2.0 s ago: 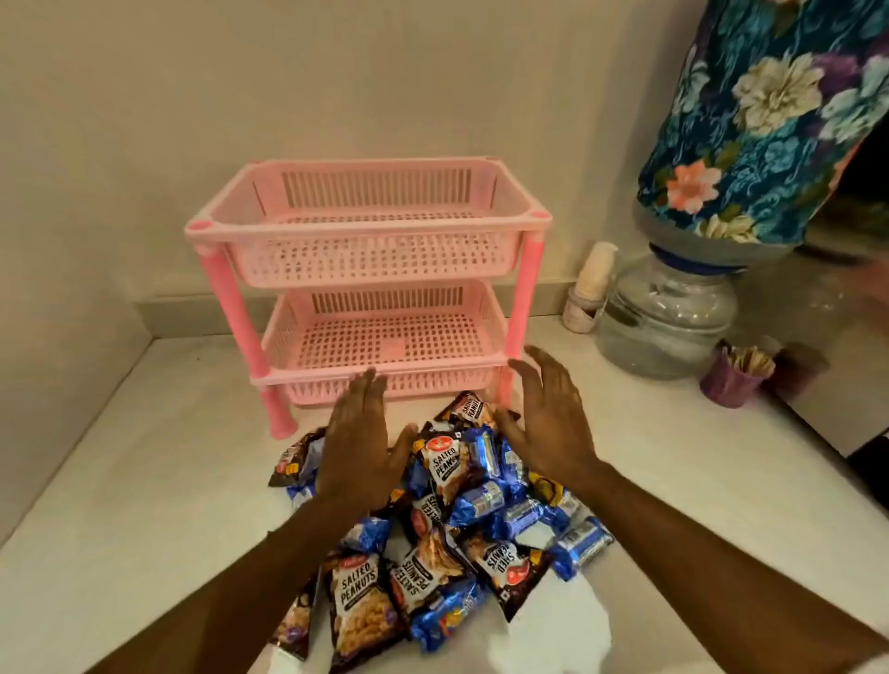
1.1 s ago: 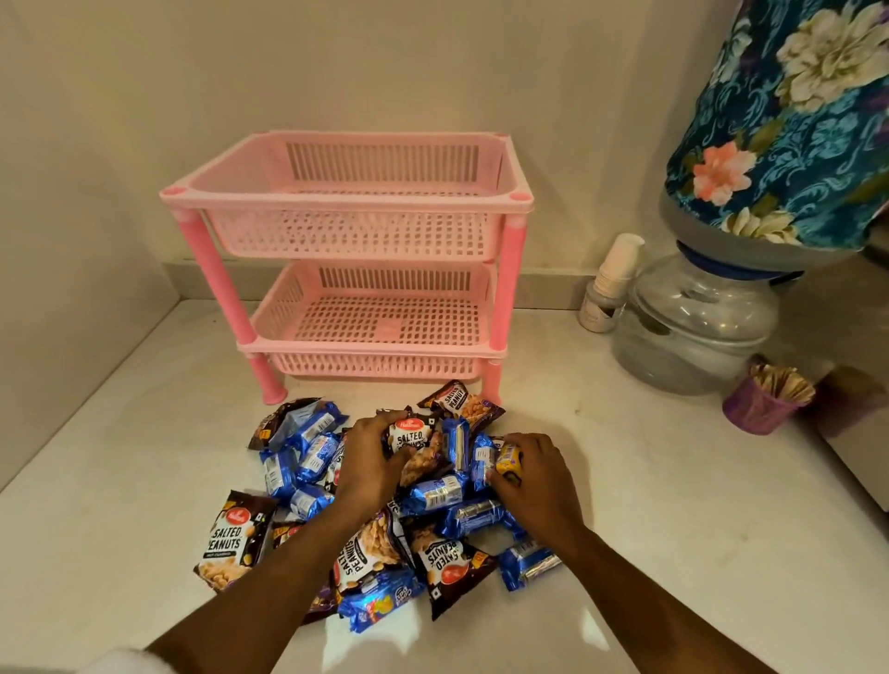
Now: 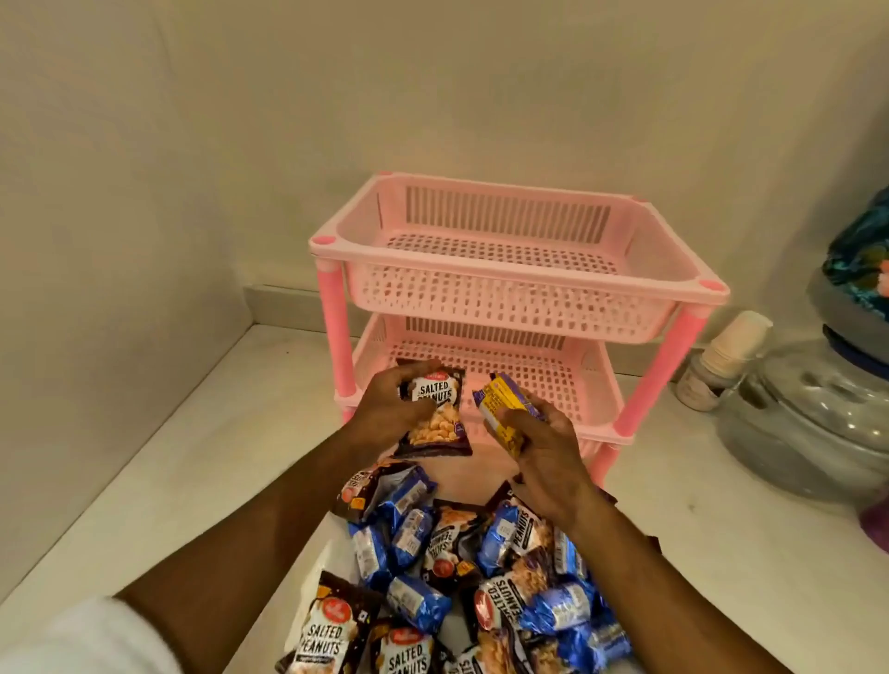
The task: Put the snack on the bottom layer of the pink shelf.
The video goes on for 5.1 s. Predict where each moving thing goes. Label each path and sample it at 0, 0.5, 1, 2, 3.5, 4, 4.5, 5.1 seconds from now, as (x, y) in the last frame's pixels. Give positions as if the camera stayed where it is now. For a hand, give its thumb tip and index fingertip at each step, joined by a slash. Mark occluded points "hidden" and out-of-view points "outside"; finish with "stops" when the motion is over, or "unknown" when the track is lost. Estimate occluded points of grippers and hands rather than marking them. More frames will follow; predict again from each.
salted peanuts packet: (435, 410) (422, 368) (412, 375) (395, 386) stops
yellow snack packet: (506, 411) (454, 360) (440, 389) stops
salted peanuts packet: (450, 543) (450, 543) (450, 543) (450, 543) (505, 383) (501, 393) (498, 400) (485, 399)
blue snack packet: (499, 536) (499, 536) (499, 536) (499, 536) (534, 375) (519, 403) stops
left hand: (432, 407)/(440, 367) (425, 373)/(426, 352) (421, 387)/(417, 374) (468, 425)/(471, 406) (507, 360)/(501, 345) (498, 387)/(491, 381) (497, 413)/(497, 387) (502, 398)/(492, 369)
right hand: (501, 414)/(505, 397) (455, 357)/(465, 365) (442, 390)/(454, 393) (514, 415)/(511, 415) (530, 365)/(533, 365) (507, 397)/(523, 398) (513, 398)/(531, 393) (520, 392)/(536, 386)

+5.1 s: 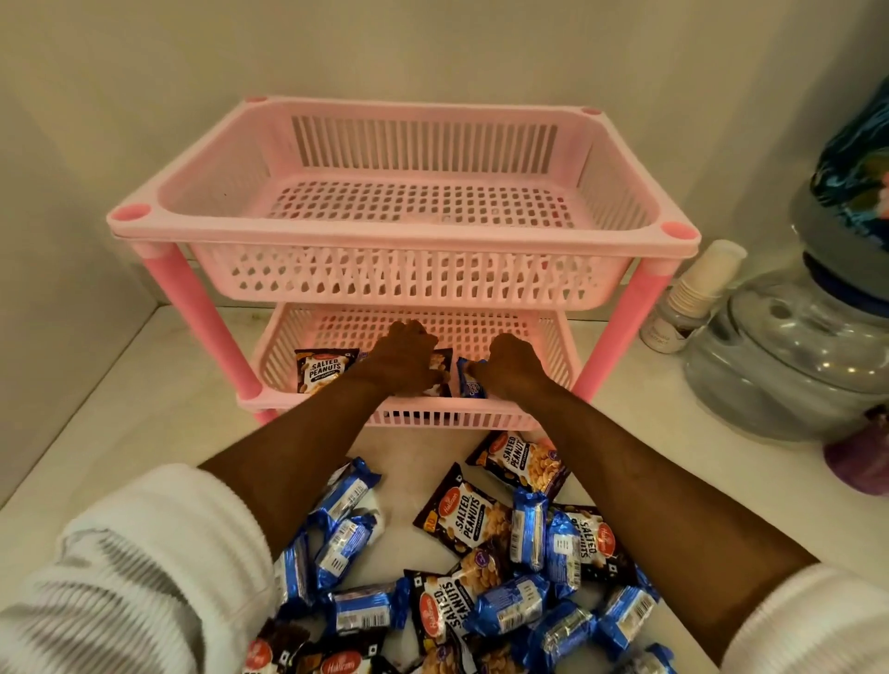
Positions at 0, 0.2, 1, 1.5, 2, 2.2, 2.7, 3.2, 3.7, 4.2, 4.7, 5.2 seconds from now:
salted peanuts packet: (464, 513) (464, 513) (474, 509) (478, 482) (466, 348) (457, 341) (463, 346) (445, 342) (453, 335) (488, 322) (488, 332) (488, 333)
blue snack packet: (528, 529) (528, 529) (522, 514) (530, 472) (513, 324) (515, 350) (518, 378) (508, 374) (513, 380) stops
left hand: (446, 374)/(434, 340) (458, 379)/(453, 348) (475, 520)/(438, 496) (482, 480)/(463, 437) (462, 319)/(431, 291) (452, 310)/(438, 308) (459, 321)/(435, 303) (433, 307)/(413, 294) (443, 297)/(432, 293) (382, 331)/(396, 323) (399, 369)/(412, 367) (410, 363)/(421, 354)
right hand: (466, 364)/(486, 354) (480, 366)/(492, 348) (500, 547)/(532, 512) (515, 487)/(543, 428) (517, 345)/(528, 306) (520, 357)/(539, 313) (522, 364)/(526, 349) (504, 394)/(519, 360) (449, 299)/(455, 295) (480, 316)/(485, 302) (491, 342)/(501, 318) (504, 332)/(497, 311)

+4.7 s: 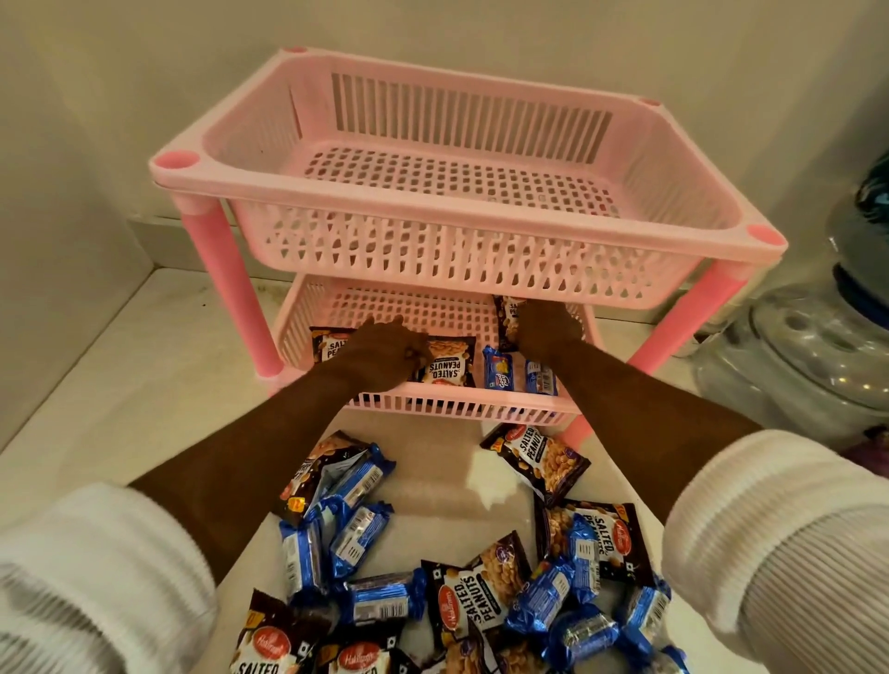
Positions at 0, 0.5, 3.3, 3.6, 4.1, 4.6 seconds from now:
salted peanuts packet: (510, 322) (514, 323) (539, 328) stops
salted peanuts packet: (475, 589) (475, 589) (449, 318) (442, 315) (445, 315) (433, 299)
blue snack packet: (583, 559) (583, 559) (476, 313) stops
left hand: (424, 355)/(435, 353) (440, 349)/(450, 341) (448, 315)/(442, 299) (427, 324)/(432, 299) (428, 328)/(440, 290) (458, 345)/(477, 312)
right hand: (514, 334)/(525, 309) (533, 325)/(526, 302) (470, 310)/(485, 292) (484, 332)/(485, 303) (494, 323)/(492, 309) (501, 329)/(500, 322)

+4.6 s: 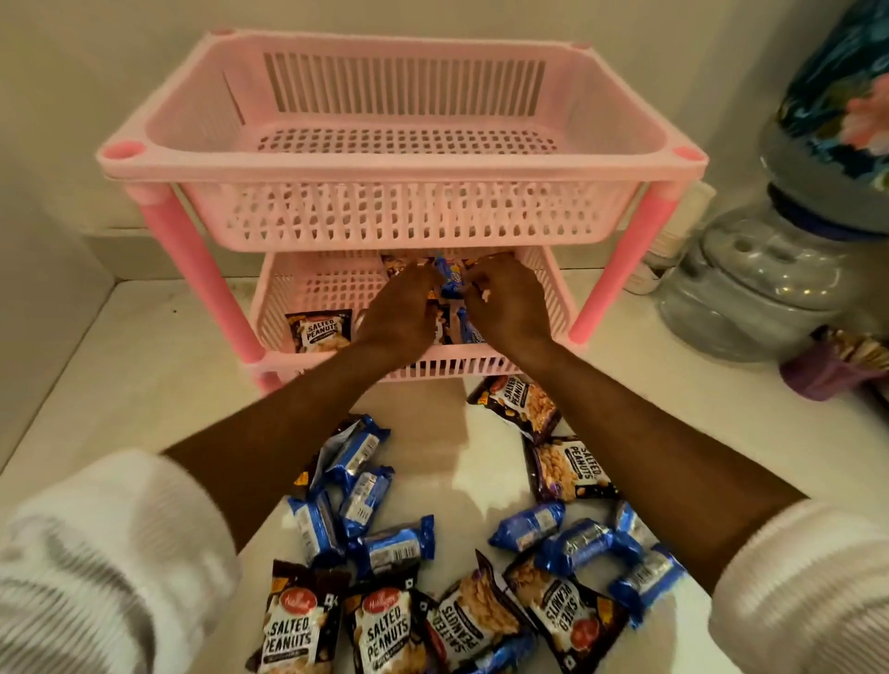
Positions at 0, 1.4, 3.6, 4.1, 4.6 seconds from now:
blue snack packet: (528, 525) (525, 506) hidden hidden hidden
salted peanuts packet: (572, 468) (574, 473) hidden (352, 280) (364, 284)
left hand: (431, 308)/(444, 273) (535, 502)/(516, 471) unknown
right hand: (470, 286)/(468, 280) (574, 472)/(577, 465) unknown

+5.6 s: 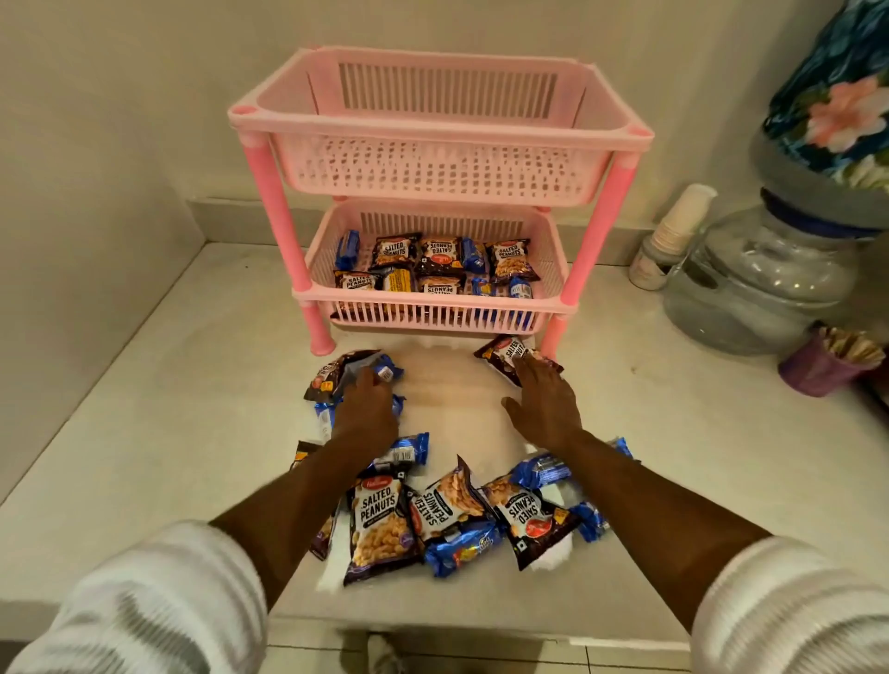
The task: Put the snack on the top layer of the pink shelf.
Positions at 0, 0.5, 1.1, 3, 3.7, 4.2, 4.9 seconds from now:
blue snack packet: (394, 407) (412, 405) (379, 224) (314, 163) stops
salted peanuts packet: (511, 356) (499, 393) (440, 276) (385, 167) stops
salted peanuts packet: (444, 506) (444, 506) (444, 506) (444, 506) (444, 506) (451, 500) (457, 439)
blue snack packet: (540, 471) (540, 471) (540, 471) (540, 471) (540, 471) (537, 472) (516, 404)
left hand: (394, 408)/(383, 386) (395, 413)/(395, 402) (379, 236)/(380, 188) (329, 129)/(319, 114) (439, 293)/(440, 279) (452, 513)/(453, 461) (464, 435)/(467, 413)
right hand: (506, 402)/(518, 363) (507, 406)/(516, 380) (430, 283)/(442, 248) (376, 126)/(379, 123) (461, 272)/(461, 257) (554, 483)/(522, 455) (515, 415)/(514, 388)

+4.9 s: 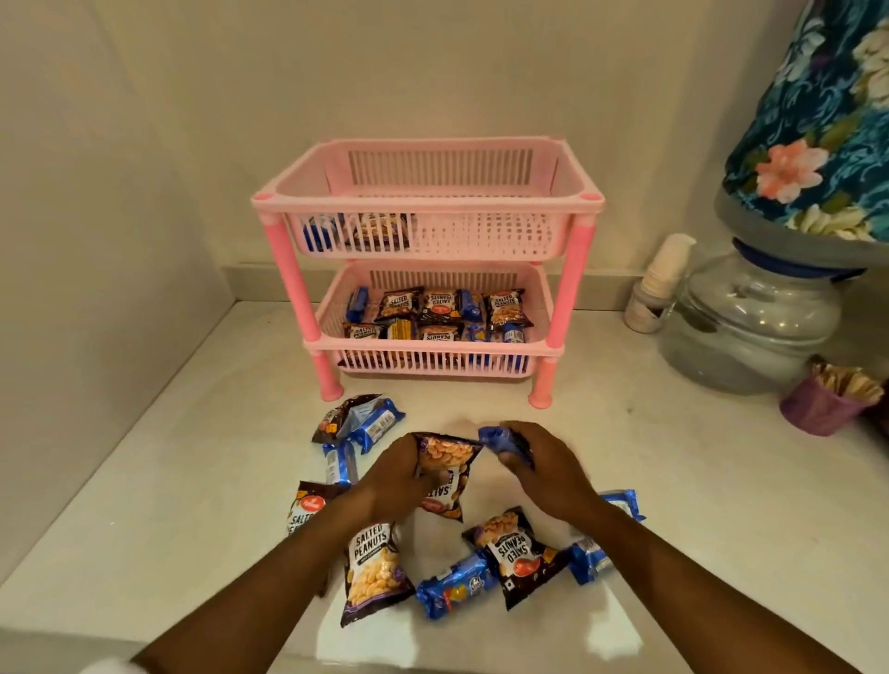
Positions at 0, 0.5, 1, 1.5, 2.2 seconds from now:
salted peanuts packet: (444, 474) (457, 284) (436, 118) (437, 224) (437, 231)
blue snack packet: (504, 442) (511, 295) (498, 126) (485, 213) (483, 223)
left hand: (449, 469)/(453, 449) (464, 271)/(436, 244) (427, 102)/(399, 62) (460, 198)/(446, 196) (435, 216)/(459, 210)
right hand: (502, 451)/(502, 426) (497, 284)/(497, 264) (487, 125)/(505, 110) (483, 211)/(497, 204) (486, 211)/(493, 208)

